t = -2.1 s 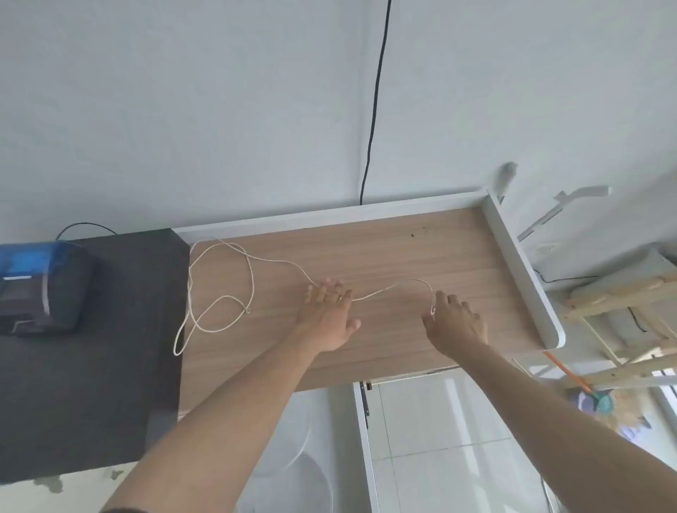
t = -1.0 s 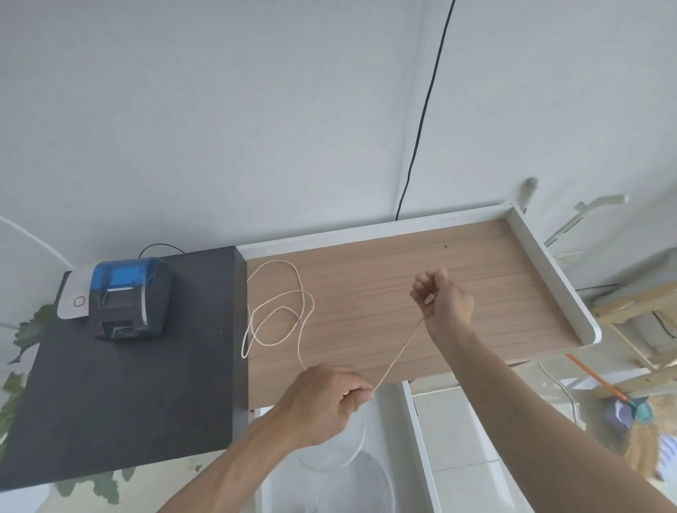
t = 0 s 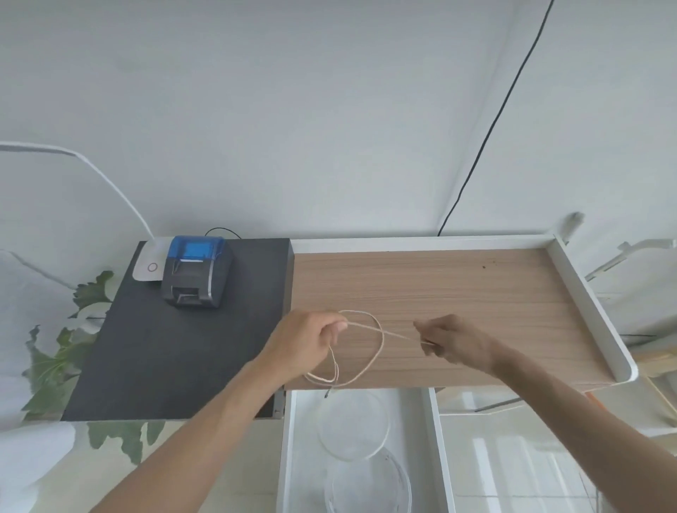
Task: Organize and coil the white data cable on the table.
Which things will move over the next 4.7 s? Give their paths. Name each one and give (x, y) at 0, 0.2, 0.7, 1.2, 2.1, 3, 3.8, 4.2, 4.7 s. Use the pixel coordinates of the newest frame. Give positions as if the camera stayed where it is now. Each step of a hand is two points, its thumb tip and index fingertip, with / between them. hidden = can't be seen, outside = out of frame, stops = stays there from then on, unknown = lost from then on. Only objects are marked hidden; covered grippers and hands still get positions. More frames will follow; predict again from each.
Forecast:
white data cable: (365, 330) (364, 343) (359, 316) (388, 332) (386, 320) (423, 285) (442, 274) (423, 310) (381, 321)
left hand: (338, 322)/(337, 341) (337, 324)/(326, 346) (335, 310)/(339, 327) (356, 340)/(359, 356) (337, 306)/(342, 321) (328, 346)/(331, 364) (339, 351)/(343, 369) (301, 298)/(308, 310) (313, 317)/(317, 332)
right hand: (415, 323)/(436, 351) (445, 291)/(464, 301) (413, 325)/(448, 351) (431, 311)/(443, 333) (393, 327)/(431, 339) (467, 260)/(464, 255) (458, 252)/(443, 249) (420, 297)/(453, 312) (397, 310)/(433, 329)

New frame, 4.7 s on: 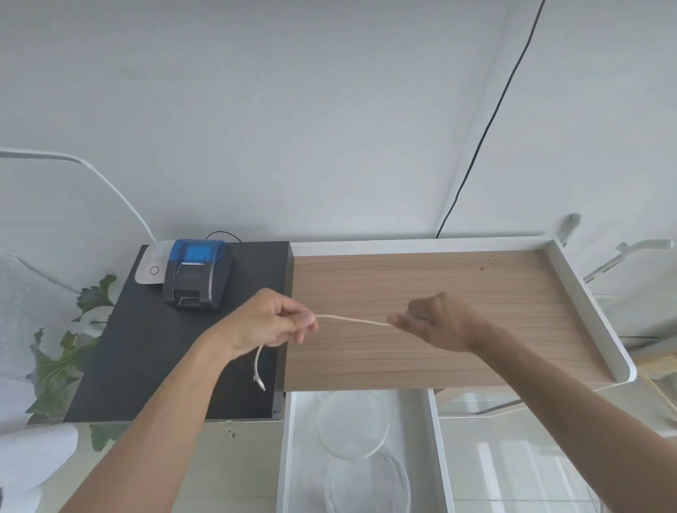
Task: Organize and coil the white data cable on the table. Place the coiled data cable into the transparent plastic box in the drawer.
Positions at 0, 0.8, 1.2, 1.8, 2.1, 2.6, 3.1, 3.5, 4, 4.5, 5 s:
white data cable: (379, 323) (396, 311) (365, 327) (392, 339) (392, 362) (385, 400) (374, 487) (362, 478) (361, 471) (368, 469) (370, 480)
left hand: (310, 318)/(314, 332) (336, 340)/(336, 353) (339, 307)/(336, 306) (337, 349)/(325, 328) (339, 359)/(326, 334) (343, 370)/(328, 342) (344, 371)/(328, 342) (343, 371)/(328, 342) (346, 367)/(330, 338) (346, 366)/(330, 338) (328, 409)/(321, 381)
right hand: (393, 311)/(429, 329) (398, 334)/(397, 319) (373, 330)/(414, 348) (396, 335)/(424, 353) (398, 360)/(425, 378) (386, 401)/(407, 426) (369, 495)/outside (366, 504)/outside (377, 495)/(364, 487) (393, 494)/(373, 485) outside/(379, 507)

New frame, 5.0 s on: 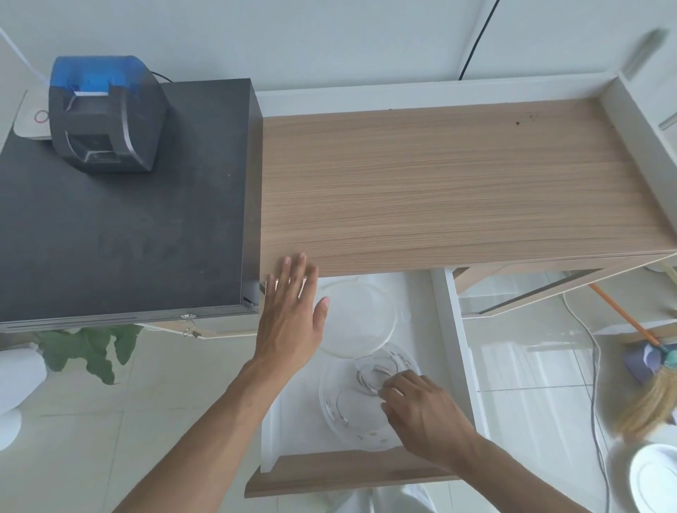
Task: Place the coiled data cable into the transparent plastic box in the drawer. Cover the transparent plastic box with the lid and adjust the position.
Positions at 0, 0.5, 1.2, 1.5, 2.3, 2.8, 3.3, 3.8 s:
white data cable: (374, 379) (371, 345) stops
round translucent plastic lid: (353, 317) (353, 317) (352, 346) (349, 333) (368, 356) stops
round transparent plastic box: (370, 396) (370, 396) (370, 396) (367, 378) (368, 360) stops
left hand: (321, 300)/(309, 268) (319, 322)/(294, 301) (317, 334)/(304, 337) (311, 325)/(300, 318) (332, 357)/(320, 345) (331, 359)/(321, 367) (328, 356)/(320, 382) (333, 354)/(322, 321)
right hand: (393, 412)/(387, 405) (398, 321)/(413, 306) (387, 334)/(395, 330) (386, 325)/(391, 321) (406, 351)/(404, 336) (406, 354)/(405, 332) (407, 355)/(410, 336) (386, 414)/(417, 331)

